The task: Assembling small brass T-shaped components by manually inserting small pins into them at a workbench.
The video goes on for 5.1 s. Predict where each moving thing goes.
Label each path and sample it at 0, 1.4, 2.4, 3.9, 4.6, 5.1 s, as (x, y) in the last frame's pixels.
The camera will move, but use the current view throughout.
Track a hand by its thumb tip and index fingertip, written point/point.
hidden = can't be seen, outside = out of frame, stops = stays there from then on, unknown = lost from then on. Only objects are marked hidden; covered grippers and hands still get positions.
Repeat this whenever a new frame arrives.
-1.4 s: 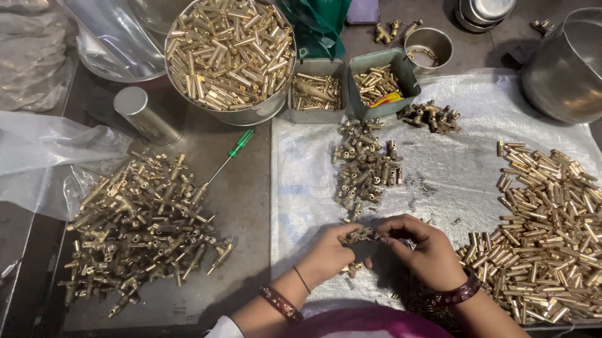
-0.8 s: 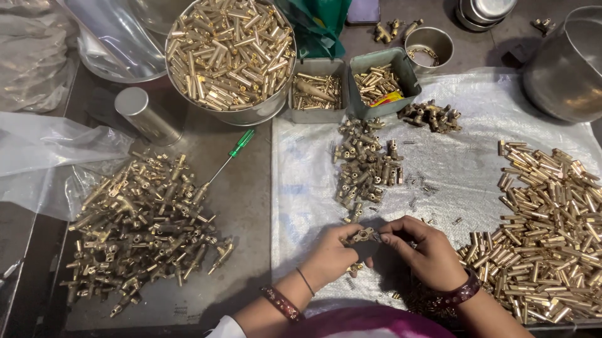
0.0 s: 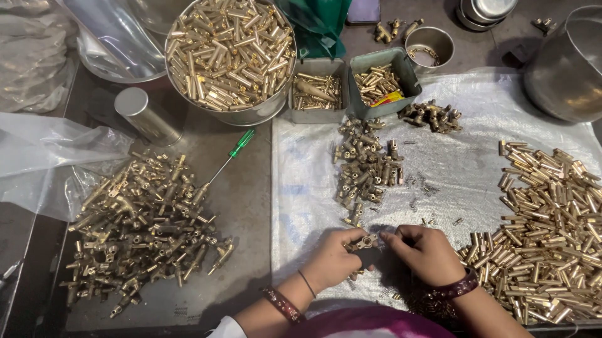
short brass cylinder pin: hidden hidden hidden hidden (388, 225) (374, 239)
right hand: (387, 239)/(394, 251) (392, 246)/(384, 234) (390, 258)/(386, 245) (462, 207)/(464, 200) (398, 228)/(390, 214) (383, 240)/(375, 231)

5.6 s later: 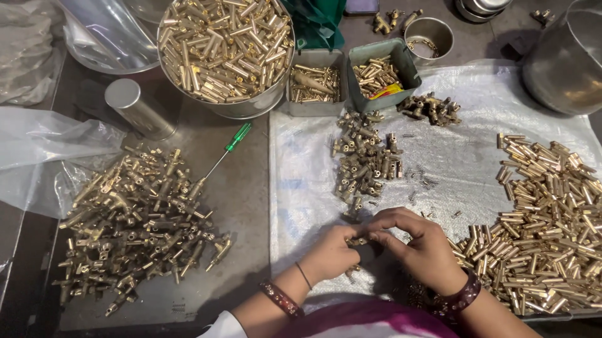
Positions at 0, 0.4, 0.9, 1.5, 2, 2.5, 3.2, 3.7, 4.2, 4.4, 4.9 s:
first bunch of brass T-shaped fittings: (357, 243) (360, 245) (354, 255) (347, 245) (347, 243) (345, 250) hidden hidden hidden hidden hidden
left hand: (369, 251)/(376, 244) (376, 255)/(377, 256) (368, 237)/(376, 245) (354, 216)/(367, 236) (350, 209)/(363, 229) (350, 221)/(360, 226) (140, 186)/(119, 185) (336, 212)/(345, 191) (340, 182)/(340, 175) (351, 180)/(337, 179) (362, 221)/(371, 211)
right hand: (377, 237)/(372, 228) (379, 240)/(369, 233) (384, 244)/(378, 211) (432, 220)/(425, 208) (406, 224)/(399, 212) (363, 239)/(366, 229) (435, 231)/(431, 224) (417, 242)/(421, 239) (408, 233)/(406, 221) (393, 223)/(384, 212) (413, 217)/(406, 207)

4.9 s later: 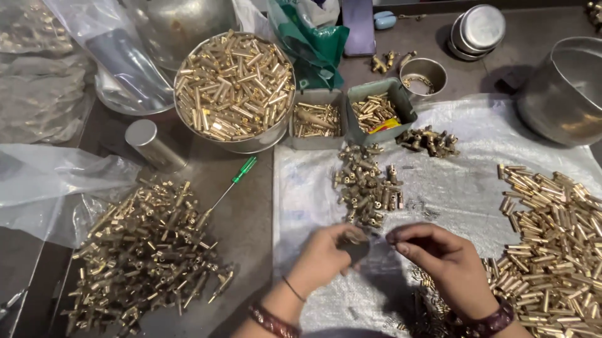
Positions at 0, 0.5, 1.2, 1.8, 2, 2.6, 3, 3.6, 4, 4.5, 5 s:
second bunch of brass T-shaped fittings: (354, 238) (377, 264) (379, 260) (394, 274) (389, 273) (377, 271) (356, 262) (350, 266) (352, 265) (354, 268) hidden
short brass cylinder pin: hidden hidden (480, 211) (401, 265) (398, 271) hidden hidden hidden hidden hidden hidden
left hand: (357, 251)/(366, 241) (371, 287)/(390, 263) (387, 272)/(392, 266) (388, 293)/(406, 282) (379, 294)/(392, 284) (375, 261)/(384, 271) (359, 241)/(369, 266) (353, 242)/(362, 267) (349, 239)/(359, 260) (351, 255)/(362, 261) (359, 259)/(369, 264)
right hand: (406, 248)/(399, 238) (416, 246)/(415, 225) (487, 213)/(486, 209) (413, 260)/(401, 257) (412, 267)/(401, 260) (412, 273)/(406, 258) (407, 291)/(398, 278) (413, 300)/(402, 283) (379, 268)/(373, 254) (365, 268)/(366, 256) (365, 276)/(372, 266)

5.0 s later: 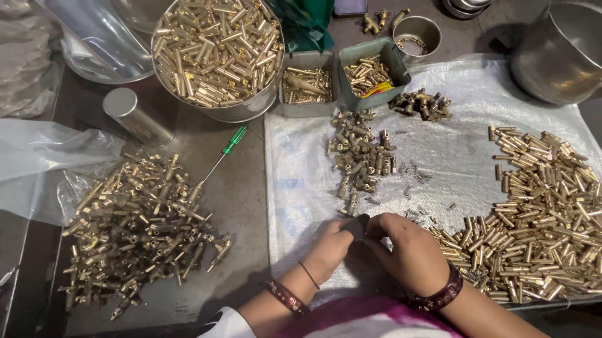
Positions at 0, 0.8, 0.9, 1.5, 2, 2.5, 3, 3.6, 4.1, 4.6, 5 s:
second bunch of brass T-shaped fittings: hidden hidden hidden (363, 236) (356, 237) (362, 236) (365, 233) (358, 241) (351, 249) (348, 243) (346, 241)
left hand: (360, 228)/(370, 232) (356, 225)/(359, 240) (360, 244)/(365, 255) (370, 252)/(379, 244) (364, 249)/(374, 240) (361, 252)/(383, 239) (367, 249)/(384, 239) (374, 240)/(373, 250) (360, 227)/(366, 242) (359, 218)/(364, 240) (346, 214)/(359, 222)
right hand: (368, 243)/(374, 233) (366, 199)/(361, 184) (356, 195)/(351, 185) (406, 174)/(410, 169) (372, 235)/(369, 227) (480, 178)/(487, 167) (407, 202)/(401, 191) (387, 242)/(385, 213) (438, 223)/(437, 214) (423, 216)/(428, 208) (361, 232)/(360, 221)

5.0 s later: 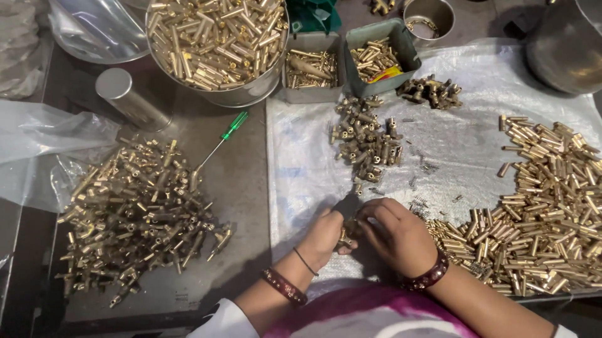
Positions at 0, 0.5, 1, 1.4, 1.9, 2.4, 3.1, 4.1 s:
second bunch of brass T-shaped fittings: (347, 235) (338, 237) (339, 201) (327, 206) (348, 216) (284, 182) (356, 225) (346, 232)
short brass cylinder pin: (503, 170) (503, 170) (503, 170) (503, 170) (503, 170) (489, 162) (369, 216) hidden
left hand: (348, 207)/(360, 216) (344, 205)/(354, 220) (347, 210)/(353, 194) (340, 208)/(339, 199) (350, 231)/(360, 213) (290, 180)/(287, 168) (357, 237)/(370, 217) (351, 203)/(360, 223)
right hand: (364, 227)/(364, 215) (373, 203)/(373, 195) (372, 193)/(374, 177) (360, 215)/(359, 206) (384, 216)/(381, 205) (491, 169)/(503, 166) (378, 219)/(375, 209) (435, 207)/(440, 198)

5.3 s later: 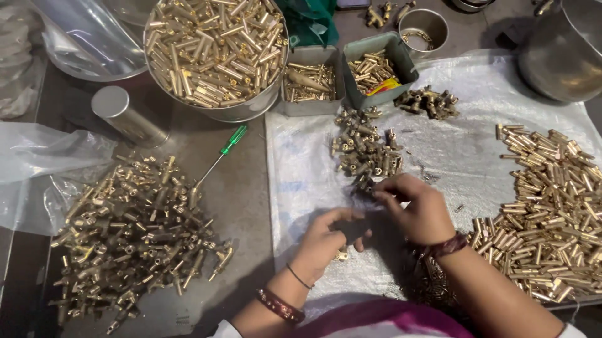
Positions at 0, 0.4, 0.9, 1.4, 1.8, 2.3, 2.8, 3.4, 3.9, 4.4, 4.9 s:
second bunch of brass T-shaped fittings: (341, 252) (343, 245) (340, 224) (350, 227) (347, 229) (352, 225) (354, 228) (356, 227) (357, 232) (351, 225) (350, 233)
short brass cylinder pin: hidden hidden hidden hidden hidden hidden hidden (403, 176) (366, 225) (356, 221) (362, 229)
left hand: (352, 231)/(363, 225) (351, 226)/(362, 224) (358, 227)/(362, 209) (357, 238)/(363, 221) (351, 236)/(359, 213) (358, 230)/(365, 224) (359, 239)/(367, 232) (363, 236)/(368, 231) (361, 244)/(367, 232) (360, 231)/(366, 236) (361, 244)/(368, 237)
right hand: (381, 190)/(381, 183) (385, 191)/(383, 178) (414, 167)/(417, 159) (366, 226)/(362, 214) (369, 230)/(363, 218) (403, 176)/(403, 158) (399, 171)/(403, 158) (407, 182)/(408, 172) (375, 221)/(369, 214) (390, 225)/(382, 214) (371, 239)/(364, 226)

